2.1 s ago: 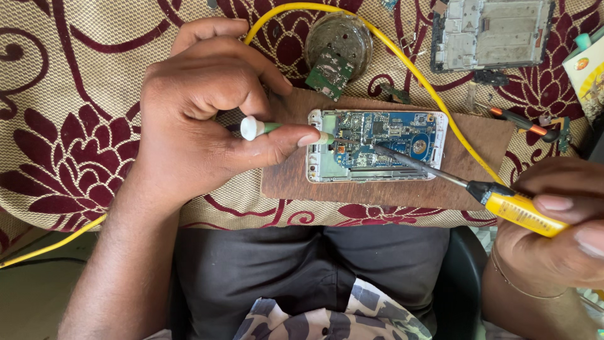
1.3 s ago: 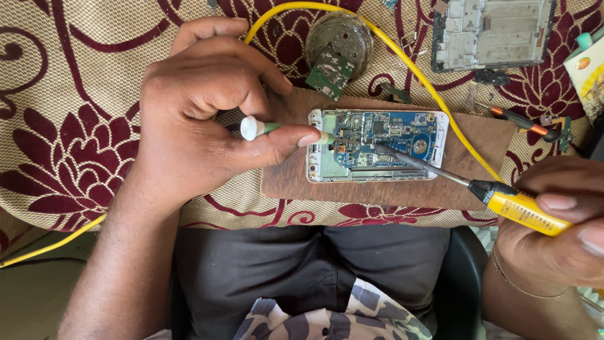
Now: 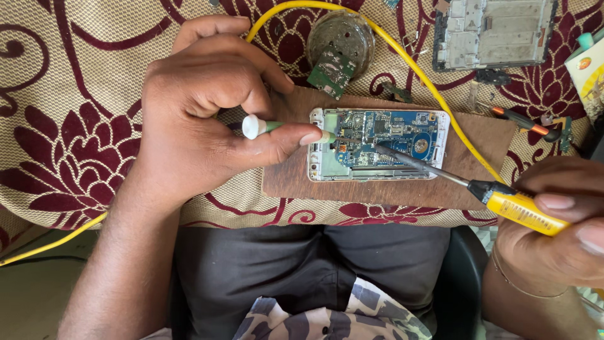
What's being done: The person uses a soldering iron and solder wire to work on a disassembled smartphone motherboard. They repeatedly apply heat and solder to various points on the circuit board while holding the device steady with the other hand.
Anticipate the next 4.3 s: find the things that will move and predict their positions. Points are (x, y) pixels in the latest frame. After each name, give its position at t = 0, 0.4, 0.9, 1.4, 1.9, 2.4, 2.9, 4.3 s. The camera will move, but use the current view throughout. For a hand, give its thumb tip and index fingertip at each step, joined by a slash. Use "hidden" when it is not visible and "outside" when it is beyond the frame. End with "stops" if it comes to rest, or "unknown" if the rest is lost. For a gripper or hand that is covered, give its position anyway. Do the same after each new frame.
yellow soldering iron: (501, 202) (503, 202) (503, 200) (502, 202) (502, 201) (538, 153) (592, 67) outside
green screwdriver with white cap: (289, 132) (289, 133) (289, 133) (289, 133) (288, 133) (280, 124) (264, 57) outside
left hand: (310, 140)/(252, 129) (310, 140)/(252, 129) (310, 140)/(252, 129) (310, 140)/(252, 129) (312, 141)/(253, 129) (300, 136)/(239, 128) (259, 67)/(247, 81) (478, 208)/(465, 204)
right hand: (575, 195)/(580, 191) (576, 196)/(583, 192) (575, 195)/(583, 190) (571, 197)/(592, 205) (561, 193)/(587, 213) outside/(598, 131) outside outside

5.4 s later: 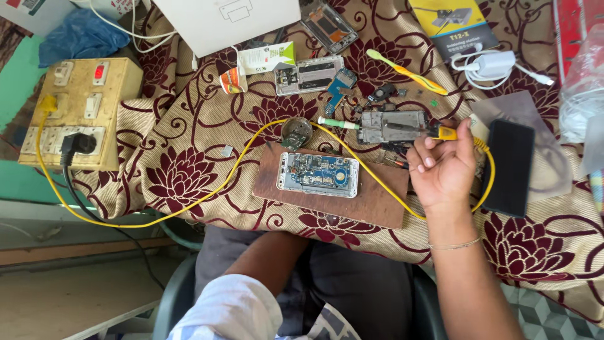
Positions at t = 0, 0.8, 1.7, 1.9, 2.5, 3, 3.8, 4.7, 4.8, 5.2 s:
yellow soldering iron: (444, 133) (437, 131) (437, 138) (439, 139) (433, 138) (444, 130) (455, 136) (462, 133) (461, 132) (454, 135)
green screwdriver with white cap: (343, 125) (343, 125) (343, 125) (343, 125) (343, 125) (343, 125) (343, 125) (284, 103) (264, 121) (277, 146)
left hand: (322, 199)/(318, 198) (333, 199)/(327, 197) (345, 233)/(336, 227) (347, 242)/(337, 235) (353, 255)/(339, 246) (348, 266)/(334, 255) (339, 51)/(336, 52) (270, 101)/(266, 90) (259, 113)/(252, 102) (278, 150)/(279, 132)
right hand: (472, 115)/(444, 117) (467, 112)/(438, 115) (471, 118)/(439, 119) (471, 120)/(440, 123) (465, 122)/(434, 122) (474, 115)/(443, 121) (486, 114)/(455, 121) (487, 118)/(461, 126) (487, 119)/(459, 126) (483, 123)/(454, 132)

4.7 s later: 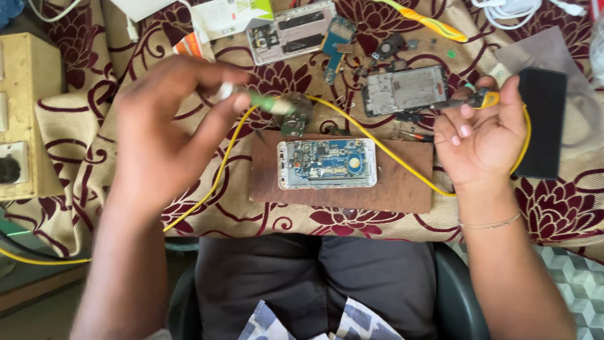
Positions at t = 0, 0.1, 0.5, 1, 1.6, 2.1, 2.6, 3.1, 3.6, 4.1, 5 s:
yellow soldering iron: (487, 99) (485, 97) (477, 103) (470, 109) (424, 152) (395, 162) (389, 168) (385, 171) (393, 101) (396, 150) (396, 170)
green screwdriver with white cap: (264, 102) (240, 137) (263, 164) (268, 157) (250, 161) (242, 176) (273, 140) (275, 164) (268, 159) stops
left hand: (242, 103)/(233, 86) (230, 125)/(216, 112) (267, 170)/(265, 146) (284, 165)/(270, 136) (271, 173)/(232, 146) (259, 180)/(210, 161) (285, 157)/(246, 125) (283, 172)/(246, 145) (278, 160)/(238, 125) (279, 156)/(239, 103) (282, 157)/(243, 102)
right hand: (519, 77)/(488, 92) (516, 78)/(485, 92) (513, 84)/(478, 100) (508, 88)/(472, 101) (473, 132)/(444, 145) (425, 152)/(414, 153) (415, 159)/(410, 165) (410, 155)/(410, 164) (419, 76)/(408, 103) (420, 123)/(406, 135) (424, 154)/(410, 155)

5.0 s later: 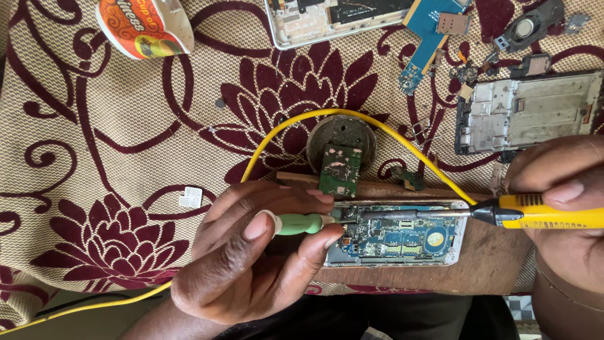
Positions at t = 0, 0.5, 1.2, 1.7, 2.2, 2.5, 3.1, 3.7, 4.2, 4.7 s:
yellow soldering iron: (512, 212) (509, 203) (494, 203) (493, 207) (496, 205) (495, 199) (490, 180) (490, 177) (489, 186) (491, 183)
green screwdriver with white cap: (304, 223) (302, 229) (300, 232) (299, 234) (299, 233) (299, 237) (289, 250) stops
left hand: (339, 242)/(262, 209) (337, 245)/(262, 220) (331, 236)/(257, 230) (330, 237)/(255, 234) (331, 234)/(255, 233) (329, 237)/(249, 242) (329, 238)/(236, 259) (329, 242)/(249, 250) (328, 241)/(245, 253) (324, 237)/(248, 249)
right hand: (593, 215)/(552, 195) (593, 182)/(546, 179) (603, 191)/(539, 184) outside/(542, 189) outside/(543, 188) outside/(544, 179) (596, 139)/(544, 152) outside/(553, 161) outside/(550, 166) outside/(553, 168)

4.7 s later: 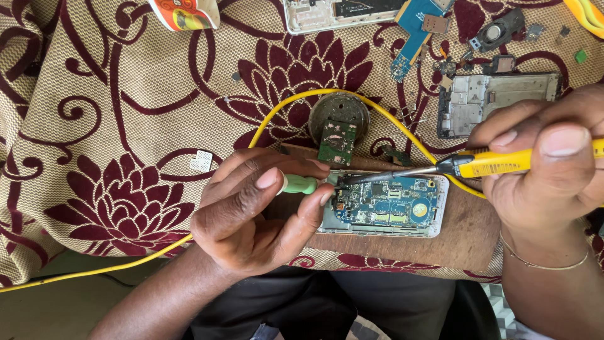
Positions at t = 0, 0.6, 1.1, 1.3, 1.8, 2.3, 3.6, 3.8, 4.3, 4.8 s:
yellow soldering iron: (472, 165) (474, 167) (475, 169) (476, 169) (475, 173) (485, 175) (481, 168) (483, 167) (494, 136) (479, 146)
left hand: (330, 193)/(283, 151) (333, 193)/(286, 154) (335, 193)/(287, 154) (335, 194)/(287, 151) (333, 194)/(275, 161) (335, 194)/(275, 161) (335, 194)/(288, 156) (335, 194)/(288, 159) (339, 197)/(278, 165) (337, 201)/(290, 161)
right hand: (570, 137)/(523, 154) (574, 136)/(528, 156) (568, 140)/(526, 156) (568, 142)/(527, 158) (529, 135)/(526, 148) (566, 153)/(538, 146) (569, 142)/(534, 154) (570, 140)/(532, 149) (581, 94)/(540, 132) (568, 95)/(536, 125)

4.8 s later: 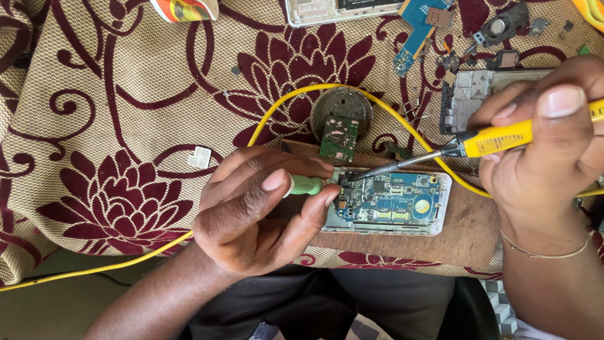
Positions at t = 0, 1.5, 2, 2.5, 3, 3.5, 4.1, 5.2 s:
yellow soldering iron: (477, 144) outside (502, 173) (562, 119) outside outside outside outside
green screwdriver with white cap: (307, 185) (255, 185) (249, 154) (236, 146) (240, 182) (314, 222) (338, 218) (343, 222)
left hand: (336, 197)/(290, 152) (269, 187)/(185, 162) (256, 155)/(200, 138) (239, 151)/(164, 122) (250, 186)/(118, 135) (341, 240)/(236, 192) (370, 230)/(287, 199) (371, 232)/(281, 210)
right hand: (565, 91)/(533, 122) outside (534, 149)/(513, 158) outside/(586, 100) outside outside outside outside

